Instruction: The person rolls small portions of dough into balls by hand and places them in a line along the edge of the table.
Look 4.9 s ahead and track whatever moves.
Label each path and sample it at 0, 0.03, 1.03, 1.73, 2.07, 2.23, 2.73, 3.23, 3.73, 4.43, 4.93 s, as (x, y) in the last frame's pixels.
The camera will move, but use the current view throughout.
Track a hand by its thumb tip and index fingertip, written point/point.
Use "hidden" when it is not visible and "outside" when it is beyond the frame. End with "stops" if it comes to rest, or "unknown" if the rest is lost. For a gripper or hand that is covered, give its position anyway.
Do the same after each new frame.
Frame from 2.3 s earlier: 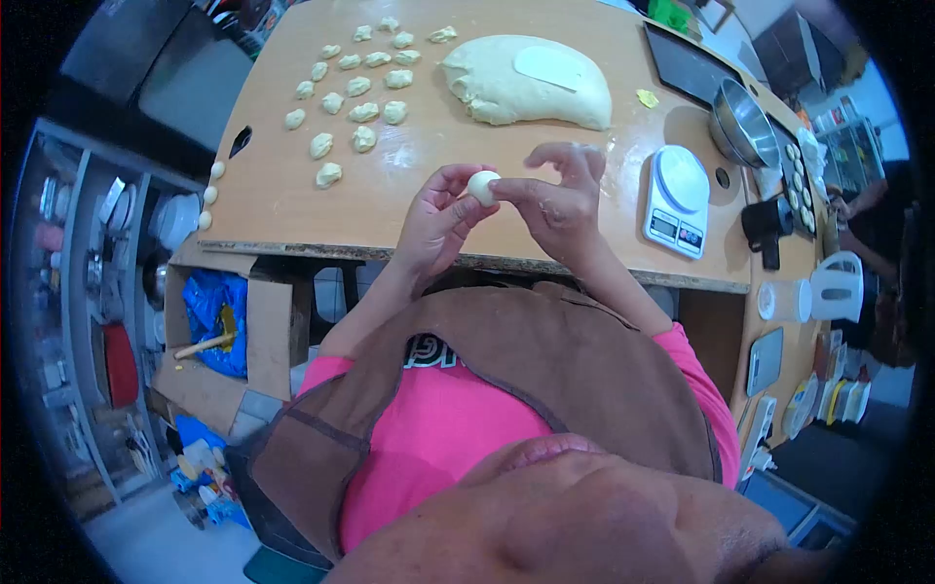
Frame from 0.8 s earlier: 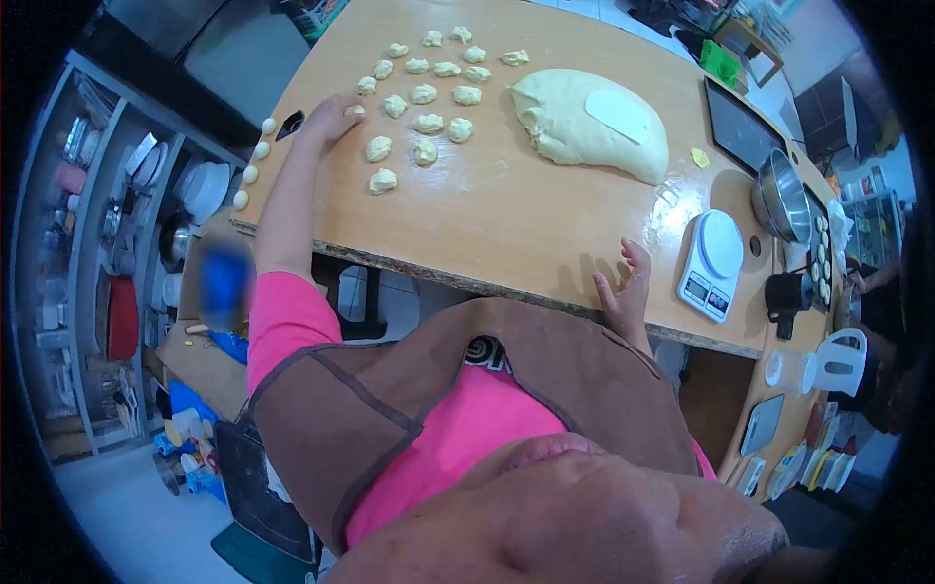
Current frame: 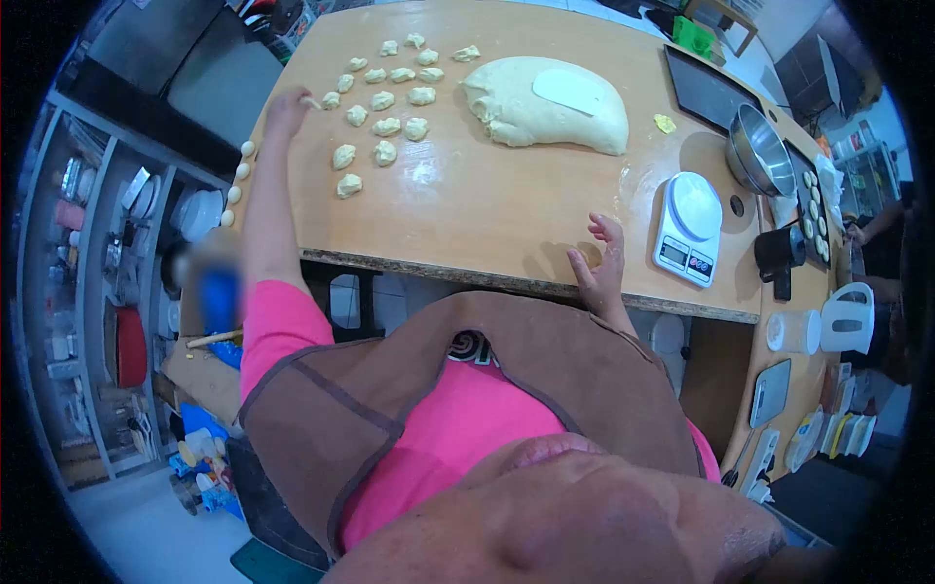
left hand: (309, 99)/(309, 86) (307, 90)/(306, 75) (379, 197)/(344, 161) (367, 185)/(337, 160) stops
right hand: (569, 246)/(596, 212) (569, 245)/(596, 212) (547, 205)/(535, 172) (557, 234)/(564, 233) (533, 249)/(534, 229) (533, 175)/(537, 168) (503, 243)/(502, 219) (547, 224)/(551, 211) (515, 190)/(522, 179) (524, 191)/(540, 184) (528, 233)/(541, 225)

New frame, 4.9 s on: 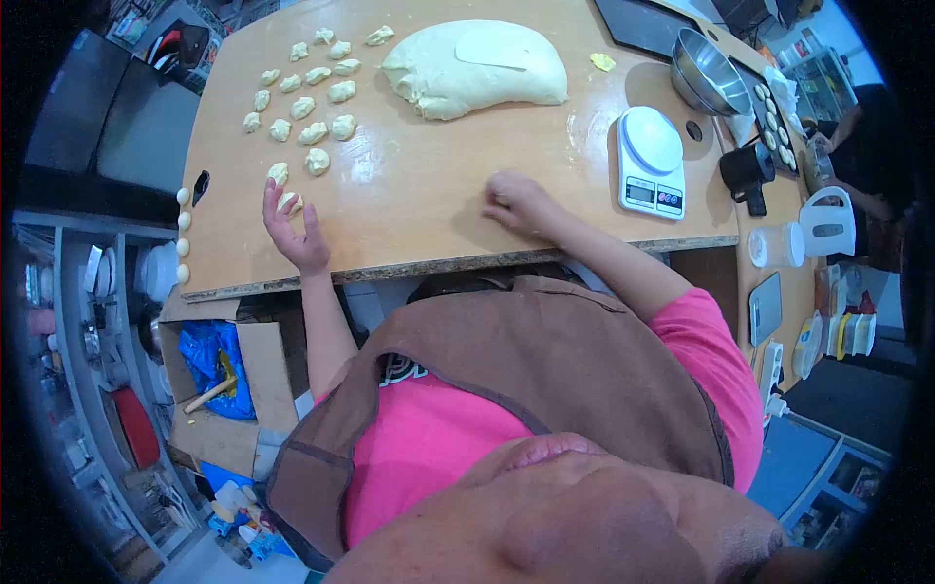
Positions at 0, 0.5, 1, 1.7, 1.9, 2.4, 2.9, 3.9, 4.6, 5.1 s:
small dough ball: hidden hidden hidden hidden (510, 181) (514, 189) (500, 179) (474, 186) (467, 192) (273, 156)
left hand: (309, 200)/(270, 184) (314, 197)/(277, 177) (315, 196)/(281, 177) (320, 196)/(287, 175) (318, 197)/(284, 177) (320, 195)/(286, 175) (324, 195)/(291, 174) (445, 179)/(483, 166) (455, 191)/(464, 156) (276, 156)/(258, 137)
right hand: (483, 207)/(495, 196) (495, 178)/(509, 165) (466, 192)/(481, 174) (484, 181)/(494, 162) (494, 218)/(502, 193) (498, 204)/(507, 178) (485, 195)/(493, 168) (485, 204)/(496, 167) (491, 186)/(493, 182) (487, 196)/(491, 140)

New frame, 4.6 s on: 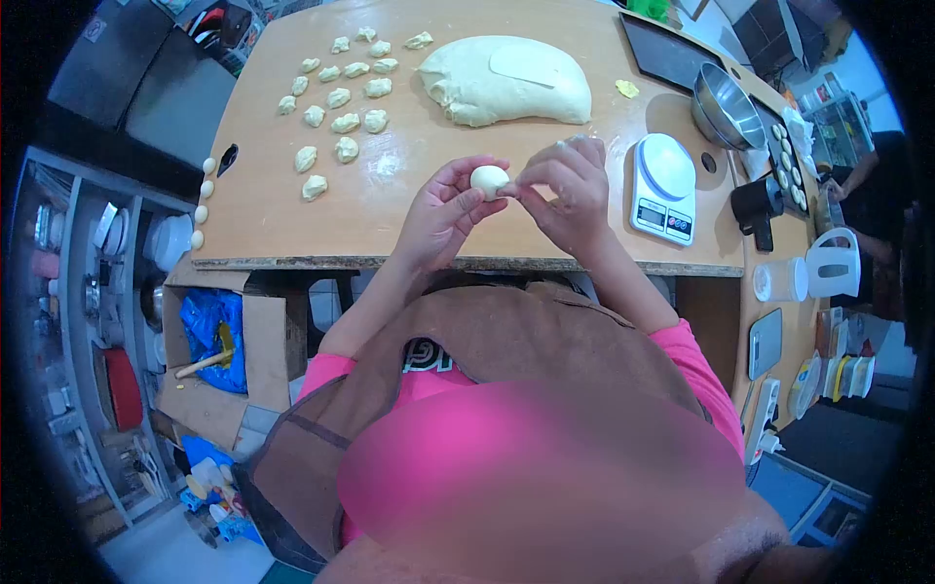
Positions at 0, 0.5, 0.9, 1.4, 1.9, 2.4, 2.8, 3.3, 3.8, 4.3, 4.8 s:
small dough ball: (489, 182) (310, 133) (207, 135) (218, 138) stops
small dough piece: (305, 158) (305, 158) (305, 158) (305, 158) (305, 158) (305, 158) (305, 158) (308, 158) (372, 159) (450, 166) (532, 179)
left hand: (479, 182)/(489, 153) (311, 134)/(296, 115) (211, 134)/(198, 117) (221, 139)/(214, 122) (214, 162)/(209, 152) (211, 160)/(205, 151) (251, 135)/(239, 111) (304, 159)/(307, 151) (527, 210)/(546, 188) (354, 173)/(307, 150) (349, 178)/(315, 158)
right hand: (512, 180)/(514, 175) (506, 194)/(516, 143) (517, 224)/(528, 190) (516, 227)/(528, 191) (516, 228)/(526, 193) (517, 227)/(527, 195) (518, 228)/(530, 195) (540, 230)/(557, 202) (598, 171)/(609, 150) (518, 219)/(499, 189) (520, 164)/(513, 139)

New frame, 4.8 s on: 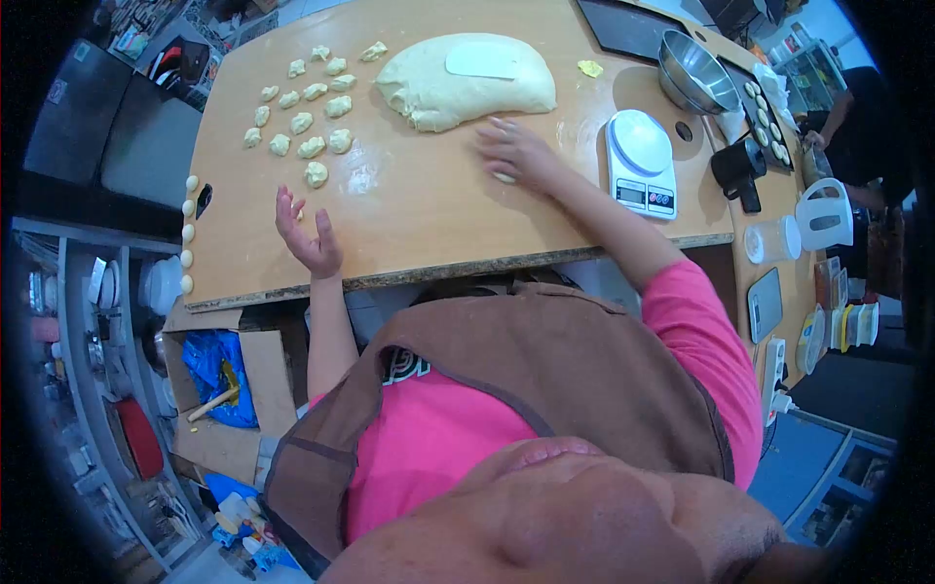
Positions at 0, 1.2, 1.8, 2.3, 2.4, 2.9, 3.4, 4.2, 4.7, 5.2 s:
small dough piece: (504, 177) (499, 188) (499, 188) (499, 188) (499, 188) (493, 204) hidden hidden hidden hidden
right hand: (490, 163)/(479, 138) (512, 51)/(547, 26) (548, 39)/(586, 28) (512, 136)/(492, 130) (472, 178)/(461, 160) (495, 238)/(484, 223) (492, 179)/(496, 165) (451, 178)/(444, 161) (489, 199)/(489, 182) (456, 175)/(460, 157)

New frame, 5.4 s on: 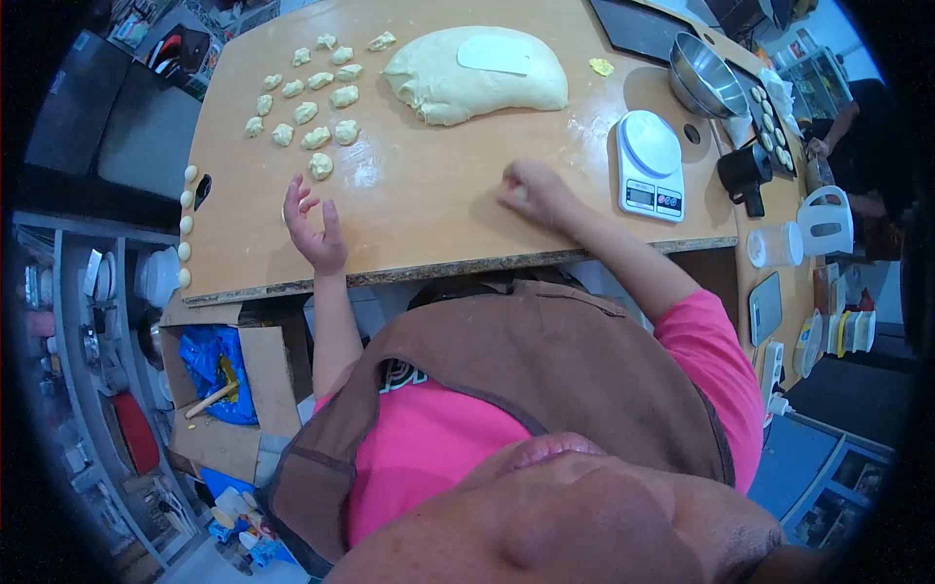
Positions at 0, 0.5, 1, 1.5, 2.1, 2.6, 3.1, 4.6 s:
small dough piece: hidden hidden (514, 201) (515, 198) (517, 196) (517, 180) hidden (457, 169)
right hand: (494, 191)/(500, 174) (472, 175)/(488, 160) (498, 214)/(509, 195) (480, 179)/(495, 162) (499, 214)/(507, 190) (504, 192)/(514, 169) (472, 201)/(479, 174) (479, 169)/(467, 156)

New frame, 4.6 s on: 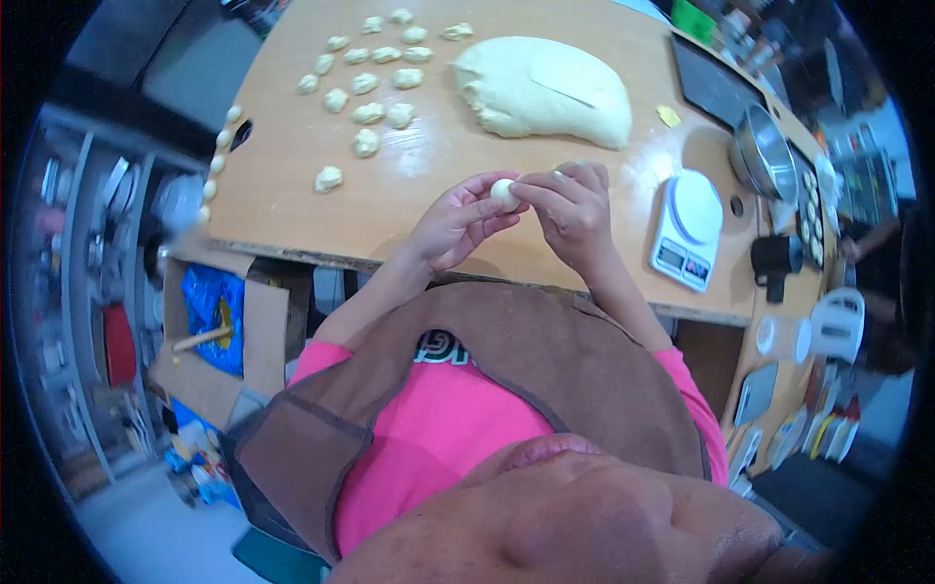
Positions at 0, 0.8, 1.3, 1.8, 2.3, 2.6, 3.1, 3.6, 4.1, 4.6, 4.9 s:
small dough piece: (505, 194) (240, 89) hidden hidden hidden hidden hidden hidden hidden hidden hidden
left hand: (495, 192)/(511, 168) (245, 86)/(237, 77) (312, 82)/(309, 70) (521, 146)/(536, 124) (382, 126)/(368, 103) (347, 128)/(337, 115) (319, 132)/(301, 121) (317, 132)/(298, 122) (313, 130)/(294, 120) stops
right hand: (526, 199)/(518, 183) (540, 174)/(561, 145) (539, 177)/(561, 149) (644, 175)/(658, 157) (555, 229)/(544, 190) (537, 258)/(527, 235) (547, 199)/(563, 189) (502, 207)/(503, 194) (545, 230)/(541, 211) (516, 188)/(523, 170) (533, 183)/(544, 171)

